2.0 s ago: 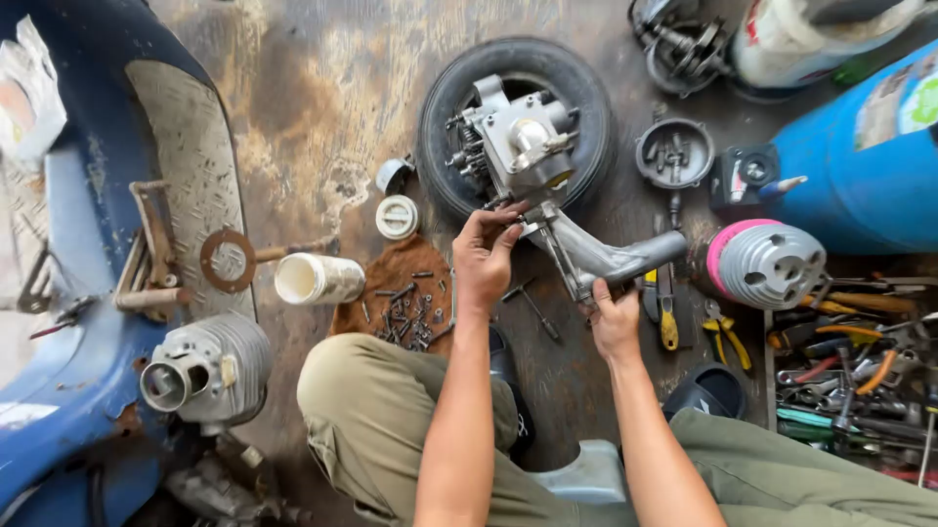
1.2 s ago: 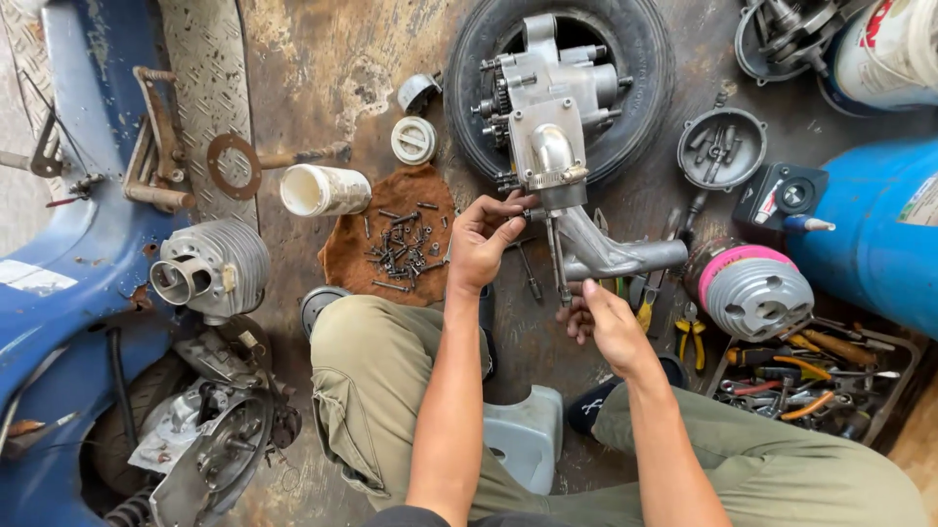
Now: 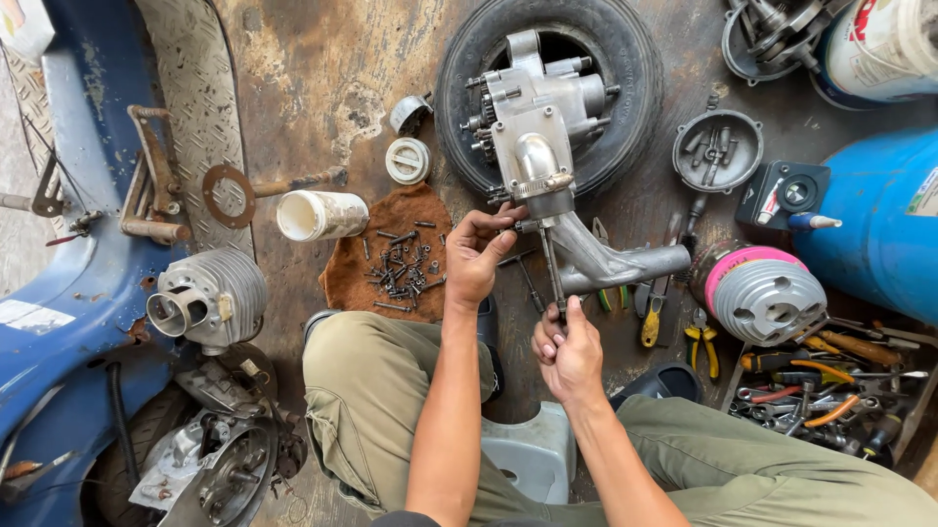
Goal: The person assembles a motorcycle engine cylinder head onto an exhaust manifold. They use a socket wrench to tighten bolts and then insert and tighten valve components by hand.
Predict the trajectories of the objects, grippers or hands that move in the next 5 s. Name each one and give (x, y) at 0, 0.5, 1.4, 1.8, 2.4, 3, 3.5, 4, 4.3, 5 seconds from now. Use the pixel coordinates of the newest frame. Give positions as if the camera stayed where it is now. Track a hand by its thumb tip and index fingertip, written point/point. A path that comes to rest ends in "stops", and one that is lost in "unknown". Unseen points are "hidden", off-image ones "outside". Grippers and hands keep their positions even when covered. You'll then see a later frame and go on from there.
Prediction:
silver engine crankcase with swing arm: (548, 173) (549, 175) (524, 300) (548, 300) (529, 294) (507, 308) (498, 330) (501, 333) (499, 336) (516, 319)
long steel cylinder stud: (551, 266) (551, 267) (467, 430) (467, 430) (467, 430) (467, 430) (453, 455) (443, 481) (440, 495) outside
left hand: (516, 234)/(511, 226) (519, 235)/(513, 226) (467, 253)/(467, 251) (488, 198)/(492, 189) (478, 209)/(477, 198) (459, 252)/(460, 241) (466, 302)/(464, 301) (468, 305)/(469, 300) (468, 306)/(468, 304) (466, 290)/(469, 289)
right hand: (577, 297)/(550, 315) (590, 297)/(558, 322) (628, 352)/(623, 329) (637, 370)/(637, 347) (636, 364)/(644, 343) (611, 391)/(616, 360) (495, 387)/(524, 381) (510, 390)/(498, 381) (530, 379)/(500, 388) (590, 384)/(556, 394)

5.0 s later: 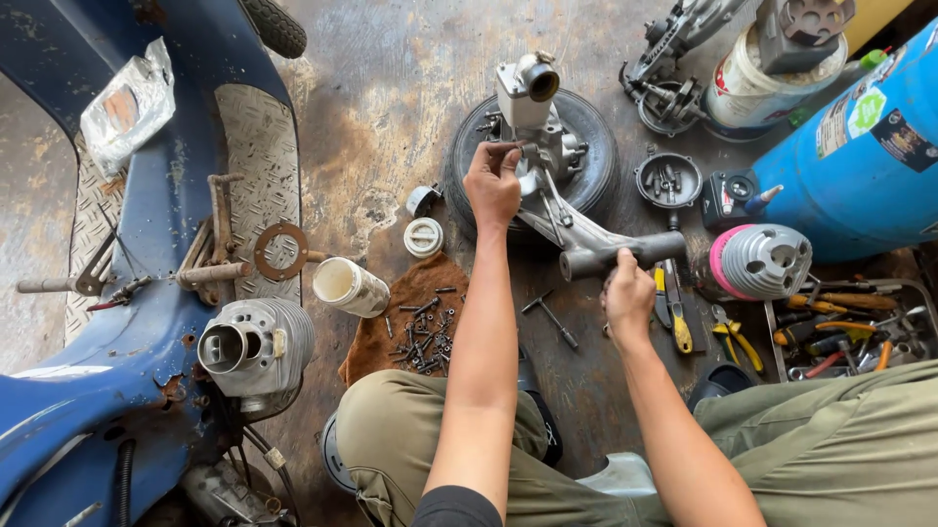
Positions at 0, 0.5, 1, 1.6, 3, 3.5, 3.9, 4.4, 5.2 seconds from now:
silver engine crankcase with swing arm: (554, 183) (562, 180) (563, 154) (560, 129) (568, 135) (569, 122) (544, 135) (542, 137) (549, 139)
left hand: (515, 144)/(517, 147) (517, 115)/(518, 119) (514, 84)/(512, 87) (498, 77)/(495, 80) (499, 93)/(498, 90) (496, 92)/(495, 88) (489, 93)/(489, 90) (491, 92)/(492, 88) (501, 104)/(502, 101)
right hand: (629, 251)/(606, 284) (632, 222)/(633, 251) (650, 167)/(656, 203) (655, 141)/(680, 152) (643, 173)/(678, 145) (600, 138)/(631, 115) (545, 90)/(551, 68) (541, 84)/(553, 77) (590, 108)/(565, 86)

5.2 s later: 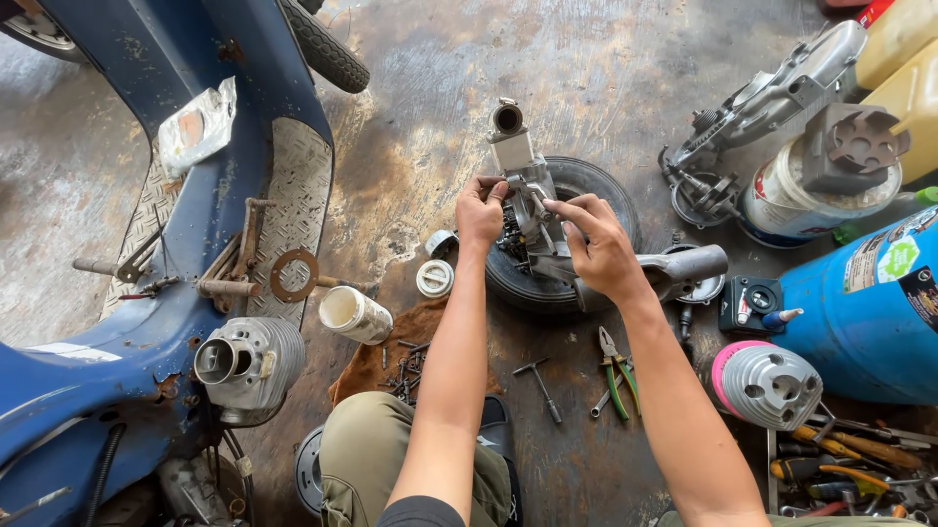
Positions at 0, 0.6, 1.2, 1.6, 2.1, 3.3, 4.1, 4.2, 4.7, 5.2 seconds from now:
silver engine crankcase with swing arm: (545, 227) (565, 232) (561, 222) (566, 221) (562, 222) (584, 229) (582, 230) (598, 218) stops
long steel cylinder stud: hidden (563, 231) (559, 222) (563, 226) (569, 232) (580, 226) (593, 232) stops
dark T-handle socket wrench: (542, 391) (542, 391) (542, 391) (542, 391) (542, 391) (542, 391) (542, 391) (542, 391) (564, 354) (582, 362)
left hand: (504, 185)/(506, 182) (520, 197)/(524, 193) (525, 195)/(525, 187) (498, 196)/(509, 193) (559, 216)/(577, 227) (571, 218)/(587, 229) (579, 213)/(591, 233) (555, 215)/(580, 232) (528, 270)/(539, 278) (542, 293)/(548, 300)
right hand: (569, 224)/(544, 202) (560, 292)/(588, 260) (567, 254)/(583, 228) (587, 266)/(598, 242) (567, 265)/(587, 248) (668, 286)/(657, 282) (644, 304)/(642, 303) (640, 339)/(637, 346) (571, 376)/(582, 367) (581, 383)/(591, 364)

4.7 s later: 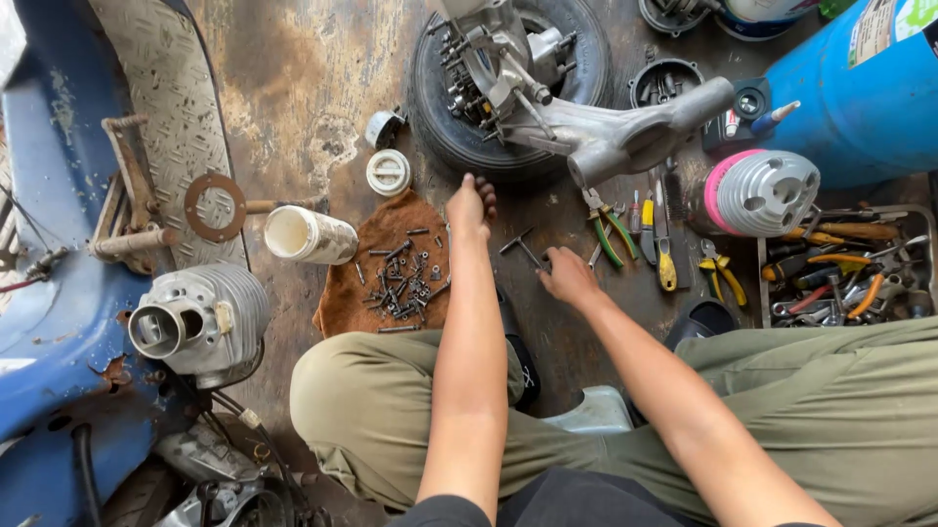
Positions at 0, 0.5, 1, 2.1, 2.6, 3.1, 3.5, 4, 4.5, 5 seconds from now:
Y-shaped socket wrench: hidden hidden hidden (832, 214) (832, 214) (894, 242) outside outside outside (875, 172)
dark T-handle socket wrench: (528, 253) (548, 256) (590, 262) (569, 247) (583, 283) stops
left hand: (467, 175)/(482, 180) (489, 196)/(499, 201) (541, 230)/(538, 232) (540, 243)/(539, 242) (619, 240)/(615, 240) (821, 312)/(816, 312) (767, 317)/(747, 313) (653, 256)/(637, 256) (622, 270)/(614, 273) (603, 285)/(591, 270)
right hand: (541, 274)/(549, 260) (552, 277)/(557, 255) (585, 278)/(593, 270) (565, 268)/(575, 272) (701, 269)/(687, 281) (856, 247)/(863, 252) outside outside outside (866, 167)/(851, 126)

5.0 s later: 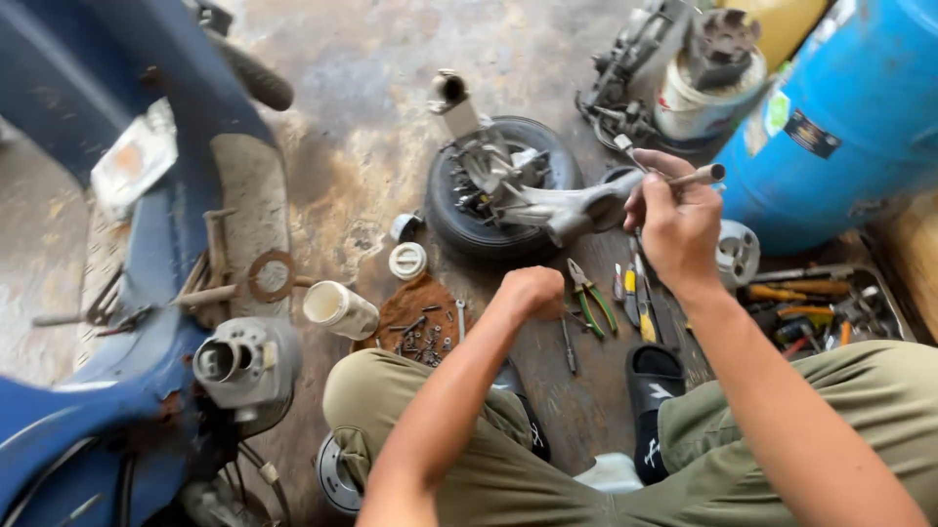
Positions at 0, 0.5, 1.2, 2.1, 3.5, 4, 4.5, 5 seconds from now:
long steel cylinder stud: (517, 192) (517, 192) (517, 192) (483, 179) (482, 172) (479, 168) (494, 180) (503, 186)
Y-shaped socket wrench: (660, 181) (550, 225) (535, 197) (541, 193) (516, 187) (510, 185) (538, 193) (542, 200)
small steel combination spanner: hidden (476, 228) (416, 191) (430, 196) (433, 195) (431, 183) (463, 191) (507, 236)
left hand: (556, 311)/(549, 304) (464, 233)/(480, 232) (441, 183)/(454, 180) (449, 191)/(460, 184) (415, 185)/(451, 192) (429, 170)/(458, 177) (487, 184)/(494, 193) (510, 184)/(519, 189)
right hand: (650, 178)/(634, 157) (533, 243)/(529, 239) (531, 194)/(516, 182) (547, 197)/(554, 183) (519, 160)/(524, 197) (503, 185)/(512, 228) (498, 195)/(520, 191) (505, 197)/(517, 189)

